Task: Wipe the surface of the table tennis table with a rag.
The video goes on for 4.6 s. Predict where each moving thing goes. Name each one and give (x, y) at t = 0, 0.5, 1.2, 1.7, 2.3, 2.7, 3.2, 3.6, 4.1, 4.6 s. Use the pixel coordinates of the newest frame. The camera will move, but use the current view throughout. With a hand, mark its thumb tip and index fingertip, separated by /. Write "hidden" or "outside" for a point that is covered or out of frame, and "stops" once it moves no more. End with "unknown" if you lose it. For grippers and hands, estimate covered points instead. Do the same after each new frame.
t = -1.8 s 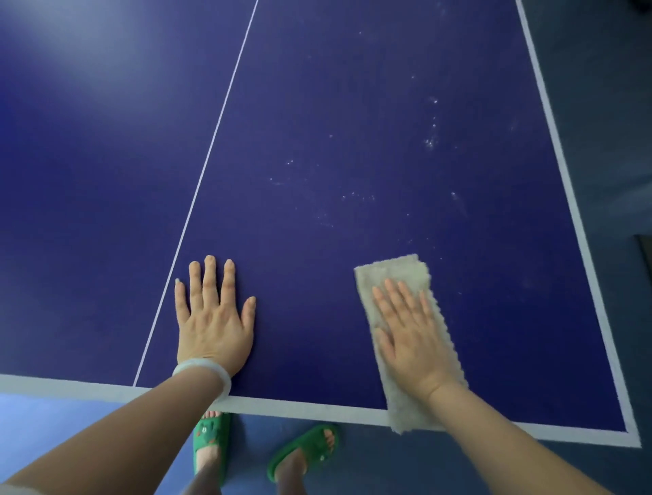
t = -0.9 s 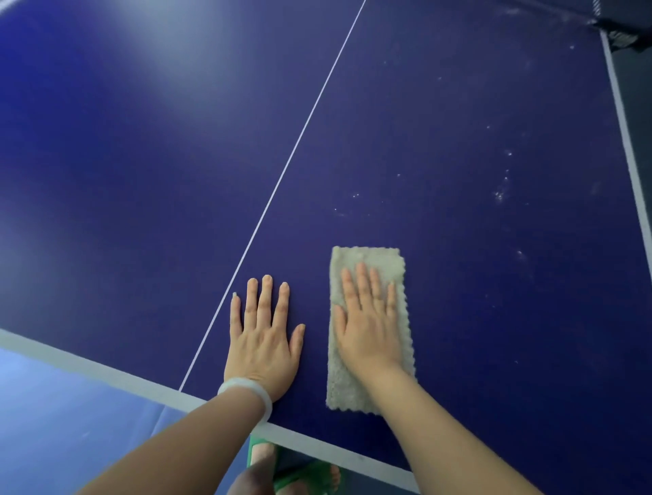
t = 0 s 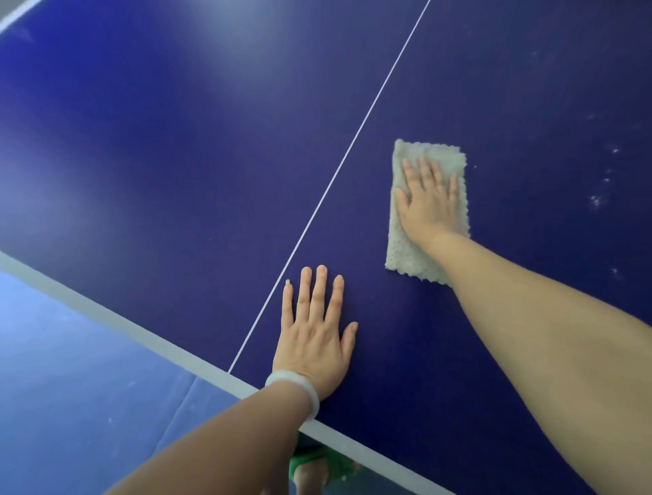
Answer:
grey rag with scalloped edges: (428, 212) (483, 357) (546, 442) outside outside outside outside outside (621, 439) (587, 457)
left hand: (350, 321)/(334, 280) (350, 322)/(330, 281) (349, 322)/(328, 281) (504, 384)/(471, 335) (497, 381)/(468, 335) (502, 384)/(470, 335) (502, 383)/(470, 334) (505, 386)/(472, 334) (501, 382)/(471, 333) (507, 385)/(471, 333)
right hand: (403, 188)/(411, 160) (462, 327)/(474, 289) (541, 400)/(573, 373) outside/(606, 452) outside outside outside outside (584, 399)/(601, 357) (547, 418)/(556, 372)

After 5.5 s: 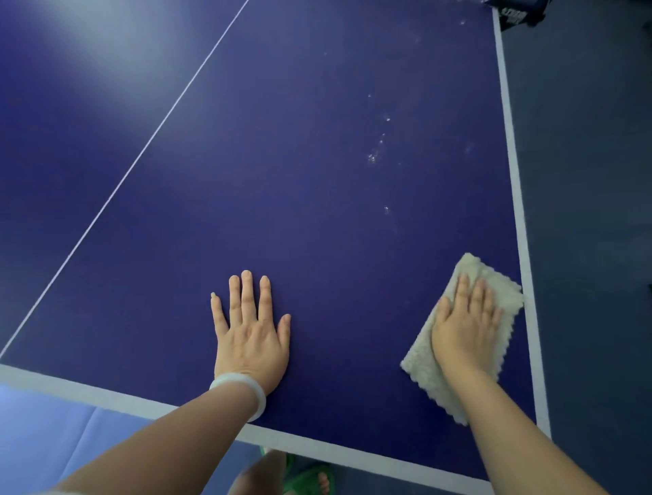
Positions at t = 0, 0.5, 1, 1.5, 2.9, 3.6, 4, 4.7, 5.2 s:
grey rag with scalloped edges: (464, 338) (416, 266) (386, 278) (367, 305) (405, 362) (491, 378) (511, 368) (489, 297) (477, 240)
left hand: (284, 312)/(260, 279) (283, 313)/(260, 282) (283, 315)/(258, 285) (284, 314)/(258, 283) (283, 311)/(259, 279) (385, 337)/(360, 296) (436, 344)/(376, 299) (468, 342)/(381, 298) (431, 262)/(386, 259)
right hand: (452, 300)/(476, 277) (395, 238)/(405, 211) (360, 258)/(360, 227) (338, 283)/(344, 249) (374, 332)/(393, 295) (455, 351)/(463, 313) (470, 363)/(468, 308) (464, 310)/(438, 278) (456, 254)/(429, 230)

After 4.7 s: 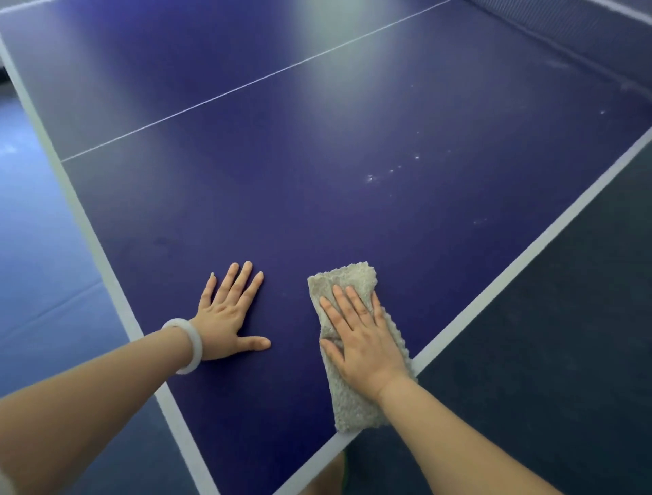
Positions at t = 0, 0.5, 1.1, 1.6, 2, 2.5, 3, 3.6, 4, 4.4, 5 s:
grey rag with scalloped edges: (359, 347) (399, 298) (415, 252) (434, 204) (450, 182) (435, 218) (398, 274) (382, 267) (402, 295) (452, 247) (484, 234)
left hand: (276, 344)/(260, 272) (334, 281)/(297, 253) (381, 256)/(315, 232) (379, 260)/(317, 233) (378, 259)/(317, 232) (378, 262)/(315, 236) (349, 312)/(276, 288) (346, 310)/(276, 288) (317, 301)/(276, 290) (404, 267)/(368, 248) (413, 241)/(378, 235)
right hand: (323, 337)/(326, 297) (368, 294)/(361, 260) (389, 255)/(371, 231) (411, 192)/(412, 169) (431, 169)/(426, 149) (413, 210)/(406, 184) (368, 280)/(352, 249) (355, 270)/(336, 243) (377, 288)/(369, 254) (430, 237)/(423, 209) (460, 235)/(443, 208)

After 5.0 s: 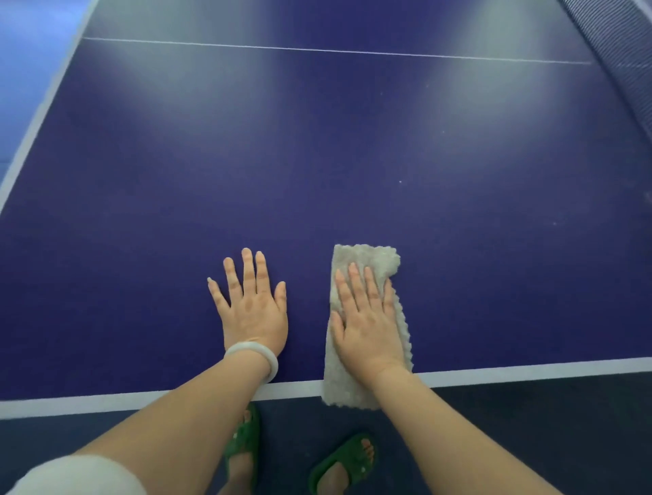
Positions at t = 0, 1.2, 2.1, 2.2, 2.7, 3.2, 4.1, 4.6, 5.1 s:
grey rag with scalloped edges: (367, 327) (417, 313) (477, 300) (477, 296) (447, 214) (476, 258) (538, 263) (541, 275) (553, 282)
left hand: (279, 282)/(254, 253) (279, 283)/(252, 255) (396, 259)/(371, 238) (396, 263)/(370, 240) (393, 260)/(370, 235) (394, 261)/(369, 237) (395, 260)/(370, 234) (391, 260)/(369, 233) (497, 231)/(469, 205)
right hand: (339, 309)/(348, 271) (390, 303)/(385, 267) (455, 280)/(464, 247) (449, 281)/(453, 245) (423, 201)/(421, 174) (448, 249)/(441, 219) (529, 234)/(549, 218) (535, 247)/(555, 226) (532, 261)/(540, 231)

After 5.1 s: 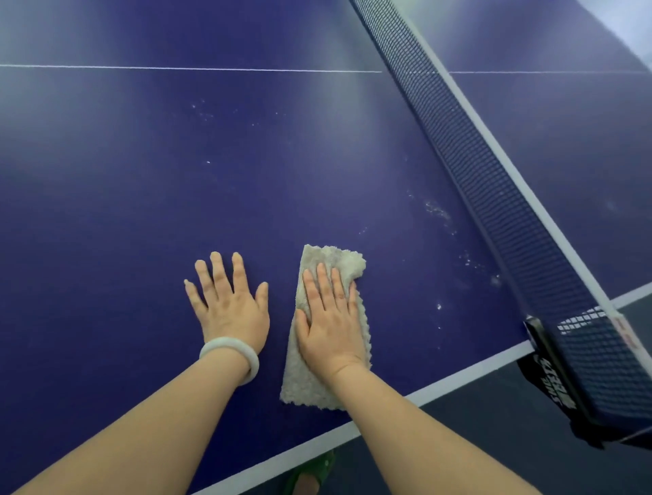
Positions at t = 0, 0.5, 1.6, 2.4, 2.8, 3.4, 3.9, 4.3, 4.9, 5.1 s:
grey rag with scalloped edges: (327, 328) (344, 327) (438, 350) (492, 323) (490, 327) (501, 313) (456, 293) (452, 275) (432, 214) (431, 217)
left hand: (261, 280)/(229, 252) (261, 287)/(228, 258) (317, 268)/(292, 239) (326, 266)/(293, 242) (323, 266)/(293, 242) (325, 265)/(293, 240) (327, 265)/(293, 239) (318, 273)/(292, 252) (335, 221)/(306, 201) (332, 217)/(304, 202)
right hand: (303, 308)/(313, 269) (317, 307)/(324, 270) (416, 327)/(430, 294) (473, 299)/(491, 273) (463, 306)/(475, 275) (476, 290)/(491, 263) (444, 264)/(469, 248) (441, 247)/(470, 231) (423, 187)/(445, 170) (414, 198)/(424, 174)

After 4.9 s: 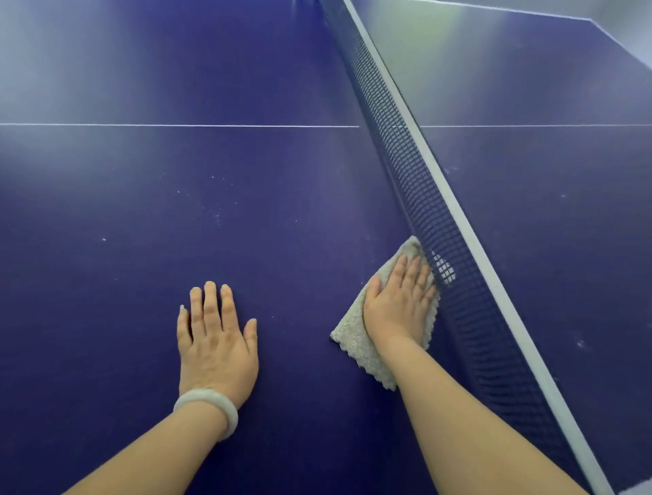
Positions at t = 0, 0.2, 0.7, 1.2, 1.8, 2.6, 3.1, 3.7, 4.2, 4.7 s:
grey rag with scalloped edges: (392, 312) (386, 320) (376, 306) (376, 307) (371, 296) (395, 299) (387, 239) (361, 173) (364, 180) (374, 188)
left hand: (248, 322)/(218, 291) (244, 317)/(217, 291) (245, 317)/(217, 292) (244, 315)/(217, 290) (239, 313)/(219, 283) (257, 317)/(231, 288) (305, 275)/(283, 248) stops
right hand: (381, 277)/(414, 255) (365, 294)/(384, 260) (351, 286)/(363, 249) (355, 283)/(371, 250) (356, 269)/(380, 243) (378, 268)/(402, 241) (373, 209)/(396, 187) (345, 151)/(360, 134) (344, 156)/(342, 144) (356, 164)/(360, 147)

